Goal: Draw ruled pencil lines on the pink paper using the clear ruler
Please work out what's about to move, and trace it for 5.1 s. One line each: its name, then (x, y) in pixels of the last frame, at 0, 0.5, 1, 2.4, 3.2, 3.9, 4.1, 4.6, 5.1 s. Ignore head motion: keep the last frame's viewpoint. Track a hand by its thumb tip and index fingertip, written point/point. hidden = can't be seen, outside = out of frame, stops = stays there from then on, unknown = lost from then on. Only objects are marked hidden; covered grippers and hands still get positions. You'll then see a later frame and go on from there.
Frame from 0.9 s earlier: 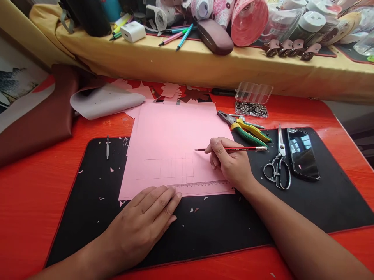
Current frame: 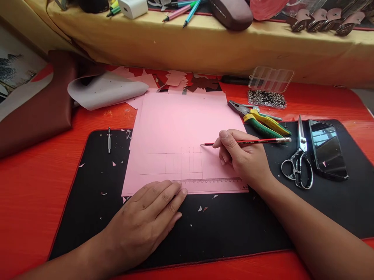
right hand: (219, 129)/(214, 150) (221, 128)/(215, 149) (219, 129)/(214, 150) (219, 129)/(215, 150) (216, 135)/(212, 156) stops

